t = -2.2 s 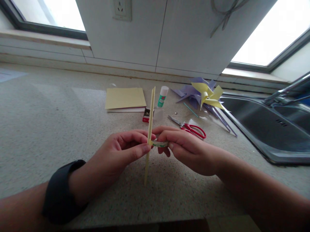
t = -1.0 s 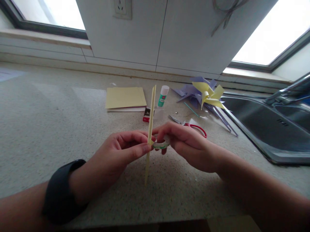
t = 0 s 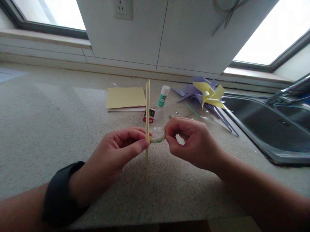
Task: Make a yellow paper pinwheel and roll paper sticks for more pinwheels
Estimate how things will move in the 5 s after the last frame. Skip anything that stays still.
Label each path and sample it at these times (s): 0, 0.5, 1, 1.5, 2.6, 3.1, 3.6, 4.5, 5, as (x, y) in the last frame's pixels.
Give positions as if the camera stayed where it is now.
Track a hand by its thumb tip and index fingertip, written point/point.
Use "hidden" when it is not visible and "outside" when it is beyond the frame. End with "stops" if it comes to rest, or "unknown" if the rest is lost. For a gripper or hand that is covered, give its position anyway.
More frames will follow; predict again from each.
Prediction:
partly rolled yellow paper sheet: (148, 129) (149, 132) (149, 131) (144, 132) (149, 135) (151, 135) (153, 136) (151, 135) (150, 135)
small clear tape roll: (158, 135) (159, 136) (159, 136) (158, 137) (168, 140) (164, 140) (164, 141) (166, 135) (167, 134)
left hand: (150, 142)/(147, 143) (152, 143)/(150, 143) (151, 144)/(149, 144) (148, 140)/(149, 141) (153, 141)/(151, 144) (154, 141)/(153, 144) (155, 143)/(154, 144) (155, 144)/(151, 146) (157, 143)/(150, 144)
right hand: (168, 140)/(169, 142) (169, 140)/(170, 140) (169, 138)/(171, 138) (166, 143)/(157, 132) (160, 146)/(163, 141) (158, 146)/(157, 142) (159, 145)/(157, 143) (162, 131)/(157, 132) (154, 140)/(157, 142)

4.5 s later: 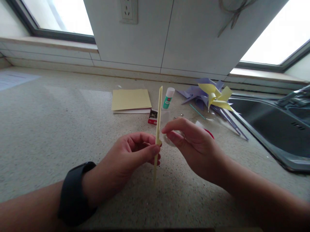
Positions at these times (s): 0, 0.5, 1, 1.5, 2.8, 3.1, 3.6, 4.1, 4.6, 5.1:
partly rolled yellow paper sheet: (157, 137) (157, 137) (157, 137) (159, 136) (156, 138) (155, 136) (156, 137) (157, 137) (156, 137) (150, 131)
small clear tape roll: (172, 138) (173, 137) (174, 138) (174, 138) (168, 140) (175, 138) (169, 143) (170, 142) (170, 142) (167, 133)
left hand: (162, 147)/(157, 149) (164, 145)/(157, 147) (162, 146)/(158, 141) (162, 144)/(163, 141) (161, 143)/(162, 139) (160, 142)/(158, 141) (161, 144)/(159, 141) (161, 144)/(160, 141) (161, 142)/(161, 140) (156, 136)/(154, 135)
right hand: (169, 134)/(164, 135) (161, 142)/(164, 145) (161, 139)/(164, 142) (159, 140)/(163, 141) (166, 144)/(165, 144) (170, 143)/(173, 139) (167, 146)/(163, 147) (167, 146)/(165, 145) (168, 146)/(165, 144) (167, 136)/(177, 132)

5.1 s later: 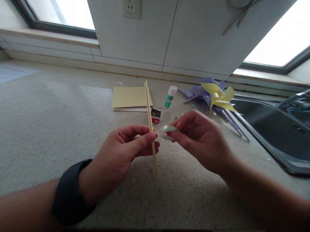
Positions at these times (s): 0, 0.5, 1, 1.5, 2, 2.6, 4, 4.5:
partly rolled yellow paper sheet: (152, 130) (154, 134) (159, 142) (162, 145) (154, 136) (151, 130) (154, 135) (154, 135)
small clear tape roll: (169, 132) (166, 139) (168, 148) (169, 153) (165, 140) (162, 132) stops
left hand: (158, 135)/(155, 135) (161, 139)/(162, 141) (166, 146)/(165, 149) (165, 150)/(166, 154) (160, 138)/(162, 139) (157, 132)/(160, 132) (161, 140)/(157, 141) (160, 140)/(157, 141)
right hand: (169, 135)/(180, 131) (174, 131)/(174, 134) (171, 137)/(171, 141) (175, 147)/(175, 147) (181, 134)/(182, 139) (163, 137)/(160, 136) (173, 147)/(161, 142) (171, 145)/(162, 139)

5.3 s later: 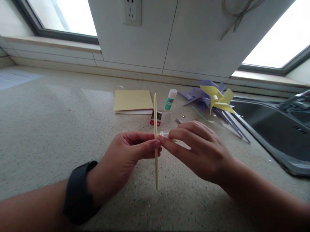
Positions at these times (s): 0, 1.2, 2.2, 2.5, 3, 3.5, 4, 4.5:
partly rolled yellow paper sheet: (156, 137) (159, 138) (155, 137) (153, 138) (155, 129) (164, 166) (162, 170) (162, 182)
small clear tape roll: hidden (172, 133) (182, 129) (185, 130) (179, 130) (166, 144) hidden hidden
left hand: (161, 142)/(162, 138) (160, 137)/(163, 134) (159, 135)/(160, 131) (159, 136)/(158, 127) (161, 137)/(159, 131) (150, 172)/(152, 174) (151, 196)/(163, 189) (153, 230)/(164, 194)
right hand: (168, 145)/(164, 143) (171, 143)/(164, 139) (176, 137)/(169, 128) (177, 137)/(173, 132) (170, 136)/(171, 133) (167, 141)/(163, 142) (174, 197)/(167, 189) (177, 219)/(171, 213)

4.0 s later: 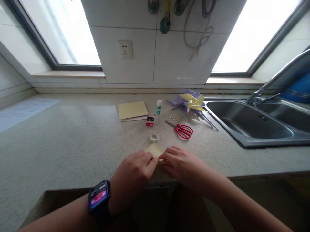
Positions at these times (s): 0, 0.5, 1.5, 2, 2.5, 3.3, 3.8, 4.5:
partly rolled yellow paper sheet: (155, 151) (156, 157) (159, 158) (159, 154) (157, 152) (158, 154) stops
left hand: (150, 166)/(157, 162) (152, 182)/(157, 164) (149, 189)/(156, 161) (152, 184)/(157, 152) (150, 184)/(154, 160) (150, 186)/(154, 155) stops
right hand: (164, 165)/(159, 162) (165, 174)/(161, 172) (163, 192)/(156, 175) (163, 187)/(157, 167) (164, 185)/(158, 166) (168, 196)/(158, 181) (167, 193)/(158, 181) (168, 197)/(159, 183)

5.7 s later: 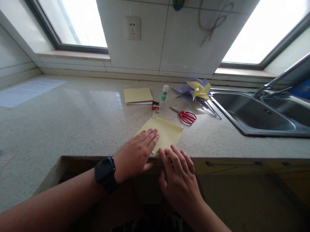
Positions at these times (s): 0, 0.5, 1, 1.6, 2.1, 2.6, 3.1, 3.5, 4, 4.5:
partly rolled yellow paper sheet: (162, 134) (160, 133) (159, 130) (157, 130) (158, 130) (157, 129) (162, 134) (164, 133) (163, 141) (163, 142)
left hand: (155, 161)/(160, 137) (152, 162)/(160, 138) (150, 161)/(159, 135) (154, 169)/(160, 146) (157, 165)/(159, 144) (155, 158)/(158, 139) (154, 158)/(159, 145) (157, 160)/(161, 144) (157, 159)/(159, 157) (157, 160)/(161, 157)
right hand: (165, 167)/(160, 150) (160, 168)/(158, 144) (155, 163)/(156, 135) (158, 153)/(155, 133) (166, 165)/(161, 143) (162, 160)/(159, 138) (165, 160)/(161, 146) (163, 161)/(162, 143) (169, 161)/(163, 157) (171, 161)/(164, 156)

